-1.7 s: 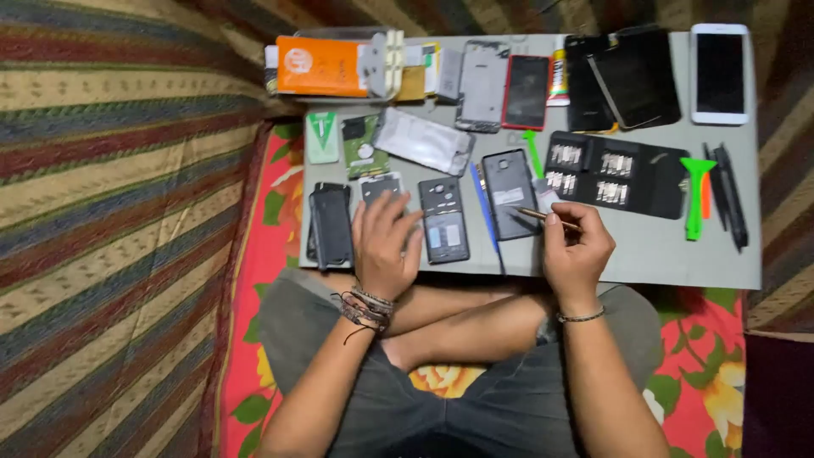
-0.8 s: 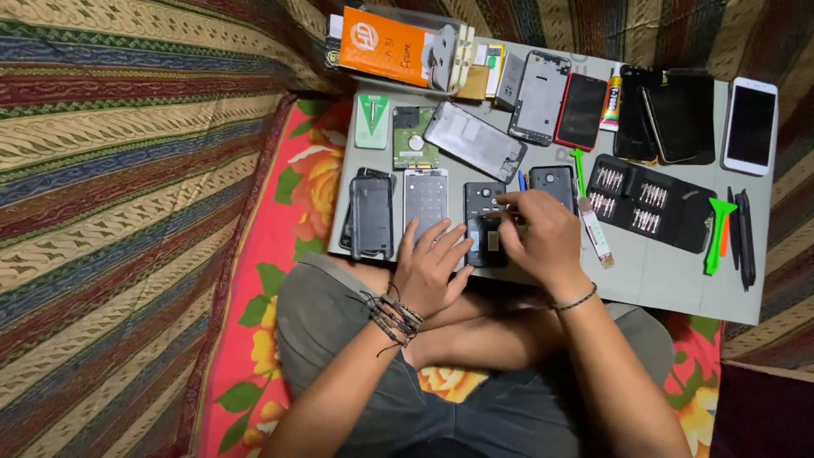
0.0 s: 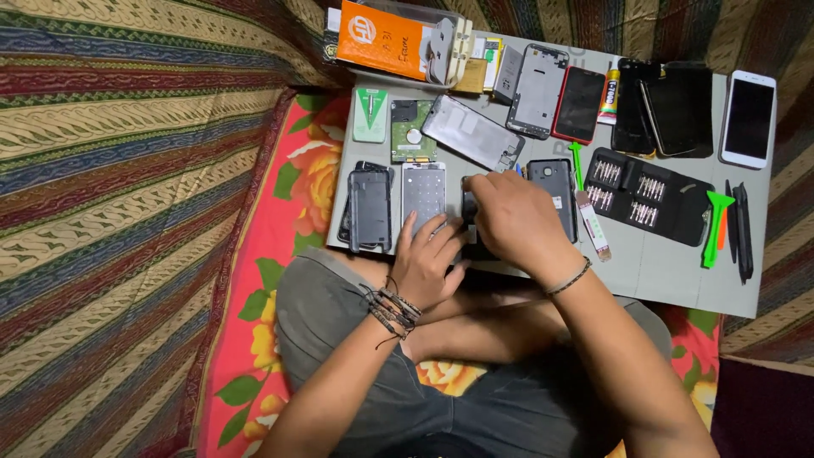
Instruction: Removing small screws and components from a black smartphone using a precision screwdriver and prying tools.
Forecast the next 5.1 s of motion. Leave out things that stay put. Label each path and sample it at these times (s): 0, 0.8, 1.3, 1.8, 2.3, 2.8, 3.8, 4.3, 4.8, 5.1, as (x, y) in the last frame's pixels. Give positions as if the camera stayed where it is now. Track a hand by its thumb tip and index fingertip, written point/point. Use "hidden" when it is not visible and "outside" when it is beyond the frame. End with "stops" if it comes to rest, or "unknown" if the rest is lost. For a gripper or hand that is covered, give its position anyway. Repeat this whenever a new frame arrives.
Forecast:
copper precision screwdriver: hidden (489, 199) (508, 205) (516, 217) (515, 217) (515, 216) (602, 234) (618, 234) (560, 244) (532, 246)
left hand: (467, 258)/(464, 238) (470, 258)/(467, 234) (471, 259)/(468, 233) (471, 259)/(470, 232) (470, 259)/(470, 232) (470, 258)/(469, 231) (569, 218)/(561, 216) (558, 223)/(557, 208) (466, 255)/(461, 242) (470, 255)/(464, 245)
right hand: (482, 204)/(477, 193) (496, 209)/(485, 188) (504, 211)/(502, 193) (517, 221)/(516, 208) (516, 219)/(517, 208) (516, 218)/(516, 208) (603, 236)/(611, 226) (619, 237)/(628, 230) (562, 244)/(564, 241) (533, 247)/(530, 243)

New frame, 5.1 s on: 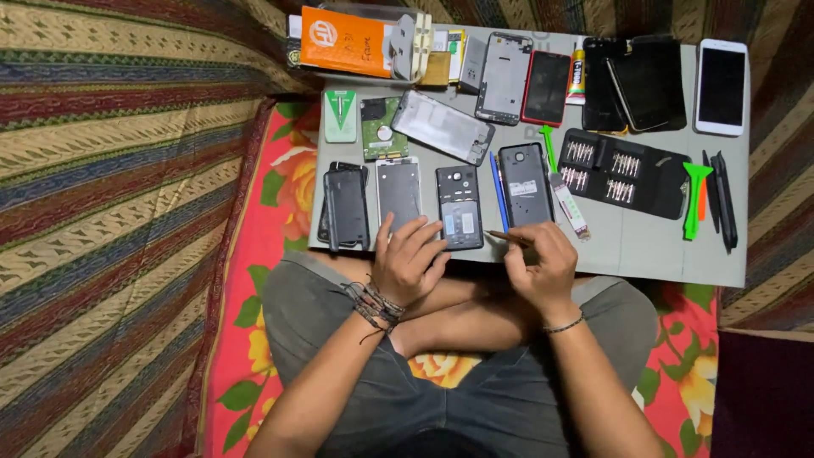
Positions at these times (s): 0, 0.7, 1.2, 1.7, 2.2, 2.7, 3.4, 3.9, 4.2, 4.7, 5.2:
copper precision screwdriver: (511, 237) (481, 198) (465, 186) hidden hidden hidden (449, 179) (472, 179) (486, 186) stops
right hand: (512, 238)/(509, 234) (480, 200)/(475, 193) (463, 187)/(454, 177) (449, 171)/(455, 172) (447, 169)/(450, 168) (446, 171)/(452, 169) (456, 192)/(446, 164) (471, 179)/(473, 169) (491, 186)/(492, 177) (480, 185)/(480, 175) (481, 185)/(480, 176)

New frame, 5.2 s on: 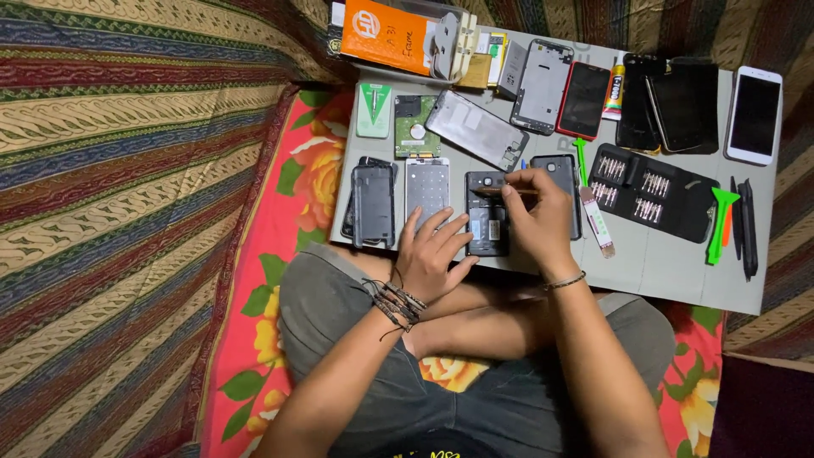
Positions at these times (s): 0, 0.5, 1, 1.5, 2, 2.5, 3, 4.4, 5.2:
copper precision screwdriver: (509, 191) (510, 191) (510, 192) (509, 191) (505, 189) (482, 182) (501, 180) (597, 231) (588, 229)
left hand: (478, 255)/(471, 235) (478, 255)/(471, 234) (479, 256)/(471, 234) (479, 256)/(471, 234) (479, 256)/(471, 235) (479, 255)/(469, 236) (481, 254)/(472, 233) (563, 212)/(558, 208) (479, 218)/(479, 208)
right hand: (508, 189)/(508, 179) (509, 189)/(509, 181) (508, 189)/(509, 180) (508, 189)/(509, 180) (501, 189)/(501, 179) (482, 181)/(482, 168) (495, 184)/(494, 170) (605, 229)/(610, 221) (588, 229)/(590, 225)

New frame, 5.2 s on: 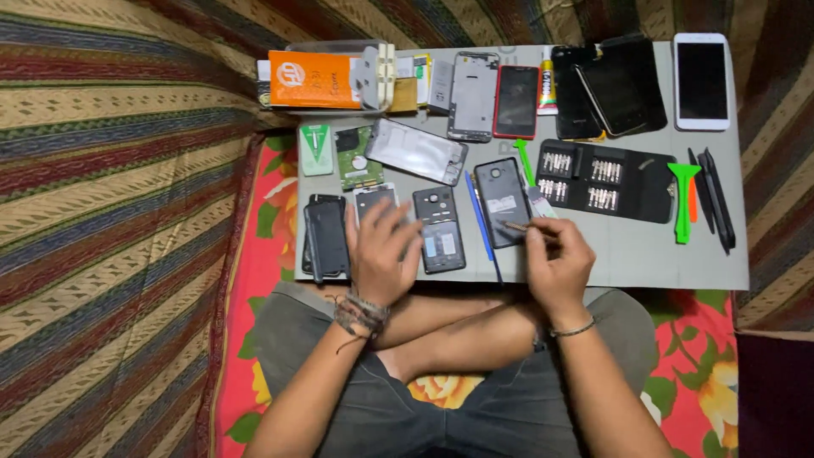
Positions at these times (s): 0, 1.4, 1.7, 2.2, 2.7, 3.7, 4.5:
copper precision screwdriver: (532, 229) hidden hidden hidden hidden (417, 207) (465, 207)
left hand: (421, 235)/(422, 225) (432, 270)/(430, 255) (432, 268)/(430, 254) (434, 270)/(432, 251) (433, 270)/(431, 252) (435, 271)/(428, 260) (443, 271)/(436, 252)
right hand: (531, 229)/(533, 224) (426, 216)/(429, 211) (435, 209)/(445, 207) (423, 218)/(422, 207) (426, 213)/(426, 207) (421, 216)/(425, 198) (466, 202)/(465, 188)

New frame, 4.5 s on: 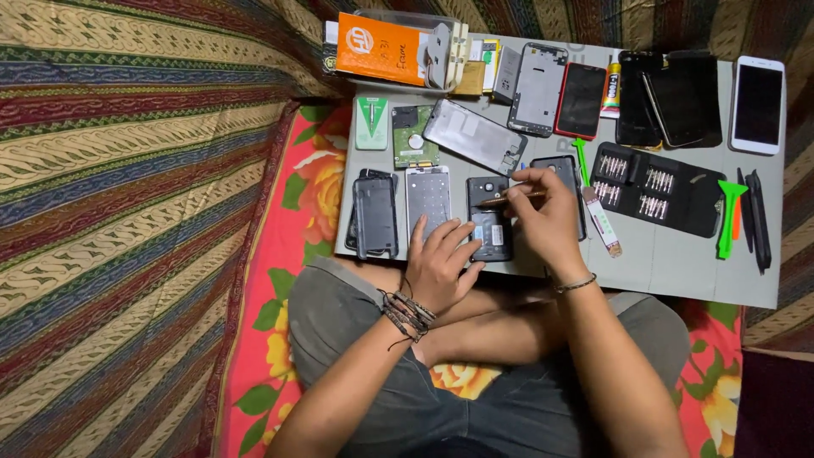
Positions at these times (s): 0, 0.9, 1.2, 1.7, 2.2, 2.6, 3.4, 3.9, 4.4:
copper precision screwdriver: (513, 197) (535, 205) (569, 220) (600, 230) (619, 231) (589, 236) (551, 245) (546, 237) (537, 235)
left hand: (484, 260)/(479, 240) (491, 244)/(484, 218) (531, 221)/(522, 219) (566, 219)/(560, 217) (551, 213)/(547, 211) (471, 259)/(470, 241) stops
right hand: (514, 193)/(515, 179) (550, 199)/(553, 188) (581, 211)/(581, 203) (608, 224)/(613, 216) (632, 226)/(633, 221) (590, 230)/(599, 226) (546, 241)/(549, 233) (538, 233)/(538, 221) (531, 232)/(530, 216)

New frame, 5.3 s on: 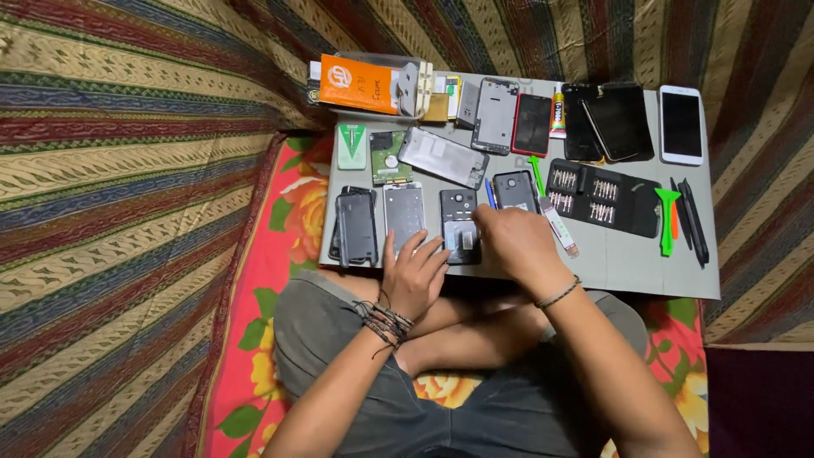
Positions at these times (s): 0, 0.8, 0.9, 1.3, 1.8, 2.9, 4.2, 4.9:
copper precision screwdriver: hidden hidden (485, 234) (503, 230) (515, 235) (585, 235) (459, 238) hidden
left hand: (446, 263)/(448, 250) (447, 265)/(448, 253) (447, 264)/(448, 252) (447, 263)/(448, 252) (448, 265)/(449, 251) (528, 230)/(523, 226) (443, 264)/(440, 259) (432, 264)/(440, 259)
right hand: (488, 233)/(491, 227) (488, 239)/(483, 223) (481, 242)/(486, 219) (503, 243)/(496, 223) (516, 240)/(514, 226) (589, 236)/(595, 232) (458, 243)/(453, 227) (437, 235)/(444, 235)

